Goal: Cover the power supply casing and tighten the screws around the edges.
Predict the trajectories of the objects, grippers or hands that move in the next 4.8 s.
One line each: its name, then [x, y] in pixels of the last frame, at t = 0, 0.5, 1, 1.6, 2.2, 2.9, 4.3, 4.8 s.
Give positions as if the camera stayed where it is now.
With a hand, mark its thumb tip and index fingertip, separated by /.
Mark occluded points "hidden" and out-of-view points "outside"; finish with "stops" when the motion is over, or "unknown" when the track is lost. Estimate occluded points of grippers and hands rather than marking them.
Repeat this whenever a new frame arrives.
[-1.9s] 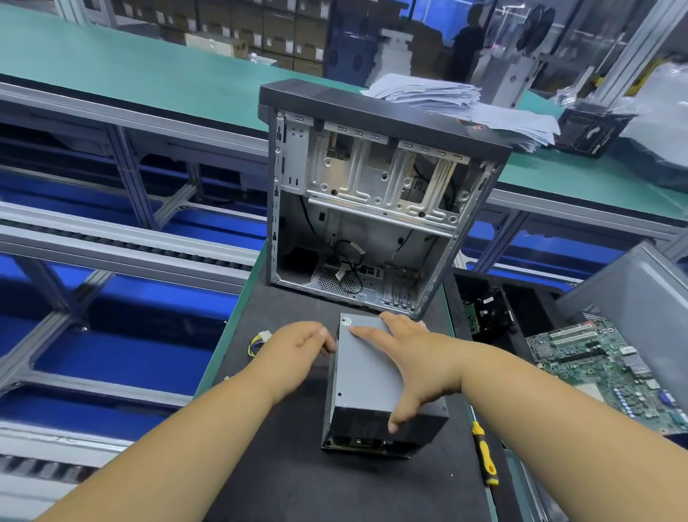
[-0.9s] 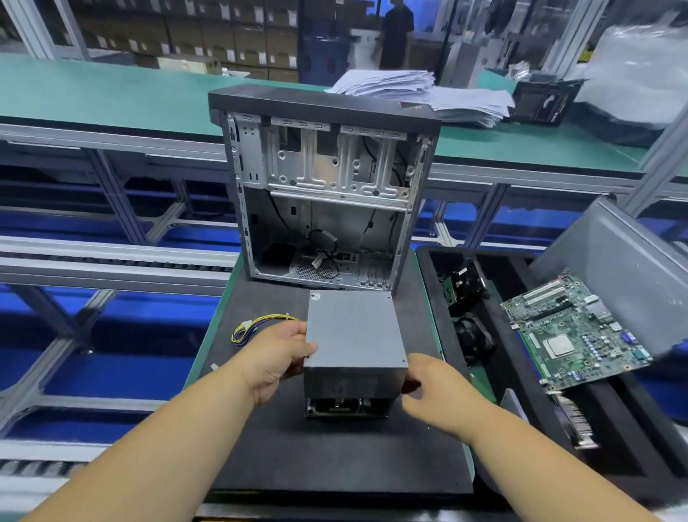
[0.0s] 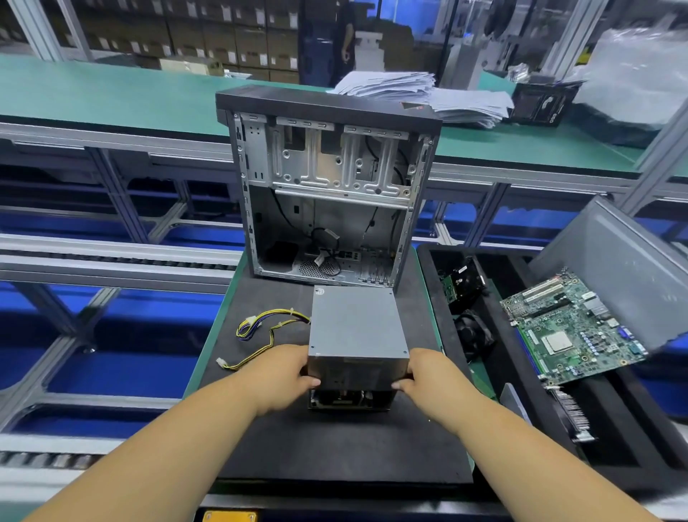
gray metal power supply cover: [358, 334] [354, 337] [354, 341] [352, 349] [347, 351] [346, 347] [346, 353] [350, 356]
left hand: [317, 379]/[325, 371] [318, 382]/[322, 371] [314, 340]/[316, 345] [324, 349]/[327, 343] [306, 320]/[308, 297] [320, 321]/[313, 327] [310, 311]/[308, 322] [322, 317]/[315, 329]
right hand: [392, 379]/[409, 380] [393, 383]/[406, 382] [403, 395]/[393, 394] [351, 384]/[328, 290] [352, 384]/[323, 293] [349, 384]/[321, 291] [350, 392]/[322, 301] [346, 392]/[325, 306]

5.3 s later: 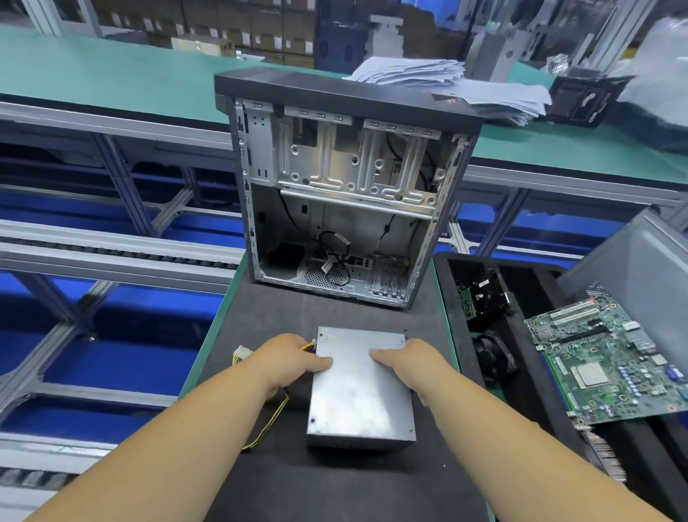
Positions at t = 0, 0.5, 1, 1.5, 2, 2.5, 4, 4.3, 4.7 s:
gray metal power supply cover: [361, 384] [328, 356] [322, 380] [325, 380] [325, 380] [318, 386] [300, 395] [306, 394] [306, 390]
power supply unit with cables: [361, 404] [331, 336] [325, 352] [327, 351] [328, 351] [317, 355] [301, 363] [316, 359] [309, 359]
left hand: [331, 362]/[318, 368] [292, 340]/[295, 315] [280, 335]/[277, 345] [287, 320]/[298, 312] [308, 386]/[305, 302] [299, 379]/[295, 294] [308, 383]/[294, 319] [323, 387]/[314, 318] [275, 327]/[277, 321]
right hand: [367, 351]/[389, 352] [352, 342]/[378, 322] [346, 375]/[372, 339] [359, 330]/[353, 328] [359, 323]/[355, 326] [324, 384]/[325, 300] [369, 313]/[364, 304] [372, 342]/[363, 343] [333, 319]/[345, 325]

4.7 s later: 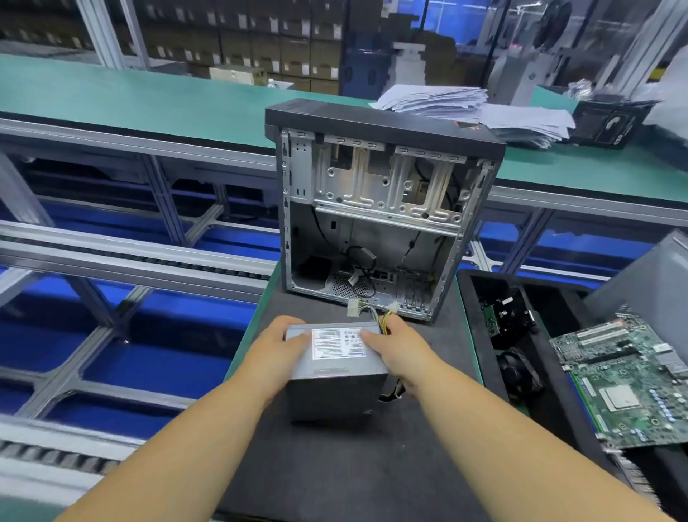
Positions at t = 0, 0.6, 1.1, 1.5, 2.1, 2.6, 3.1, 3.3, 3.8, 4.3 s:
gray metal power supply cover: [335, 393] [334, 394] [337, 403] [357, 379] [348, 372] [351, 376] stops
power supply unit with cables: [338, 364] [334, 365] [342, 365] [355, 366] [345, 383] stops
yellow and black screwdriver: [517, 453] [517, 453] [517, 453] [517, 453] [517, 453] [517, 453] [539, 445] [554, 441] [512, 379] [631, 346]
small black screw: hidden hidden hidden hidden hidden [415, 364] [415, 364] [415, 364] [418, 365] [427, 321]
left hand: [309, 332]/[309, 327] [305, 340]/[307, 330] [360, 387]/[334, 314] [359, 344]/[324, 330] [335, 353]/[333, 368] [321, 349]/[290, 363] [368, 356]/[357, 325] [382, 364]/[376, 337] [382, 364]/[386, 342] [389, 334]/[398, 320]
right hand: [361, 327]/[372, 333] [356, 335]/[360, 328] [357, 331]/[362, 328] [378, 303]/[373, 293] [368, 322]/[356, 276] [457, 355]/[453, 348] [479, 439]/[500, 427] [492, 419]/[496, 414] [454, 384]/[449, 383] [470, 340]/[472, 340]

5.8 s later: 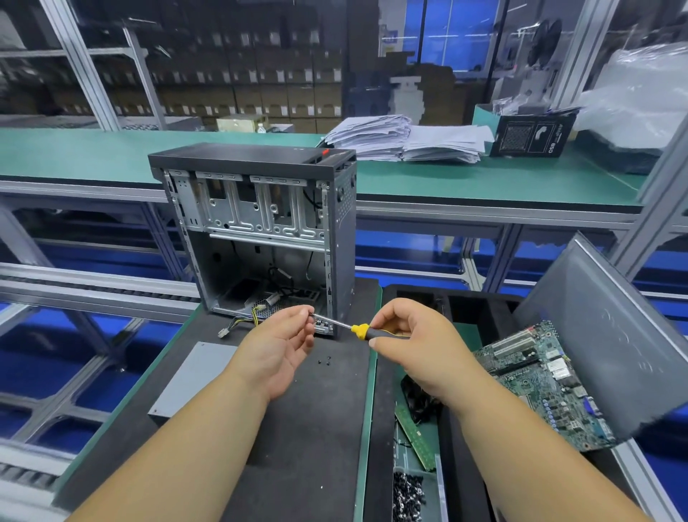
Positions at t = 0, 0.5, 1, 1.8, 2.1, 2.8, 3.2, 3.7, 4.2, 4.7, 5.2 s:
yellow and black screwdriver: [362, 332] [281, 335] outside outside outside [20, 221] outside outside outside stops
small black screw: [312, 314] [302, 326] [263, 309] [236, 339] [238, 338] [256, 346] stops
left hand: [308, 312]/[314, 308] [295, 323]/[303, 328] [253, 307]/[259, 307] [259, 356]/[261, 348] [260, 355]/[260, 347] [264, 349]/[260, 349] [263, 349]/[259, 348] [262, 348]/[260, 348] [261, 348]/[260, 349] [257, 351]/[260, 348] [256, 351]/[259, 348]
right hand: [373, 342]/[372, 333] [363, 313]/[365, 321] [314, 289]/[324, 284] [254, 302]/[255, 292] [255, 301]/[255, 292] [250, 307]/[261, 298] [240, 297]/[238, 286] [243, 289]/[257, 288] [248, 287]/[251, 281] [246, 289]/[253, 270] [243, 287]/[255, 281]

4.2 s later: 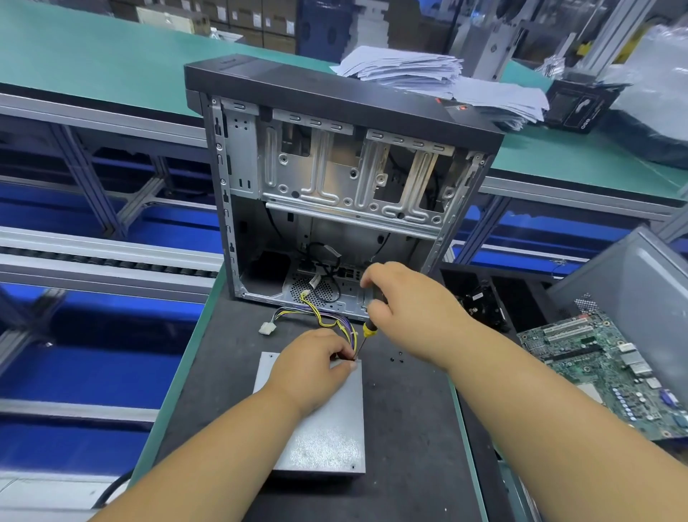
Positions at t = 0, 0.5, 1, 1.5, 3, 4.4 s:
right hand: [368, 293]/[361, 281] [363, 294]/[362, 267] [361, 293]/[364, 281] [362, 300]/[351, 263] [366, 302]/[352, 269] [359, 306]/[354, 286]

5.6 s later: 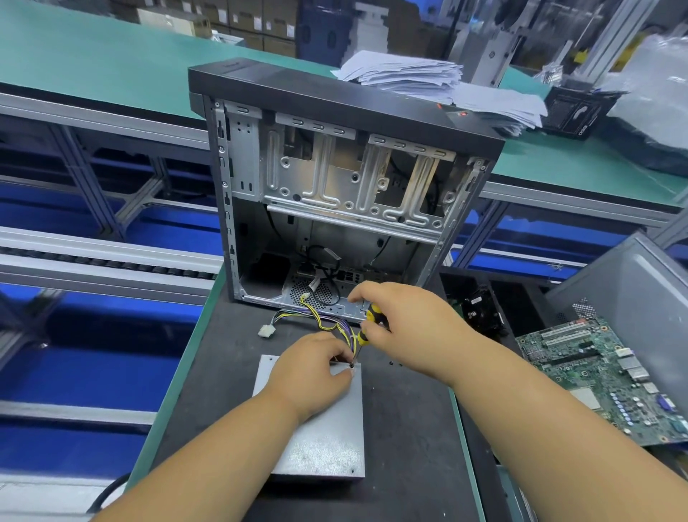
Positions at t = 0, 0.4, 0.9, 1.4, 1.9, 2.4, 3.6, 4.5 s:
yellow and black screwdriver: [365, 334] [368, 336] [369, 336] [369, 336] [440, 334] [437, 360] [535, 349] [463, 366]
small black screw: [390, 363] [390, 363] [390, 363] [390, 363] [390, 363] [396, 366] [427, 351] [369, 371]
left hand: [351, 368]/[352, 362] [351, 368]/[352, 364] [351, 368]/[353, 363] [351, 369]/[353, 363] [335, 351]/[350, 340] [354, 354]/[370, 345] [431, 360]/[439, 355] [371, 377]/[379, 375]
right hand: [361, 318]/[346, 294] [355, 313]/[376, 318] [358, 319]/[373, 315] [357, 314]/[373, 311] [451, 323]/[453, 331] [442, 350]/[447, 358] [557, 327]/[560, 338] [488, 339]/[490, 351]

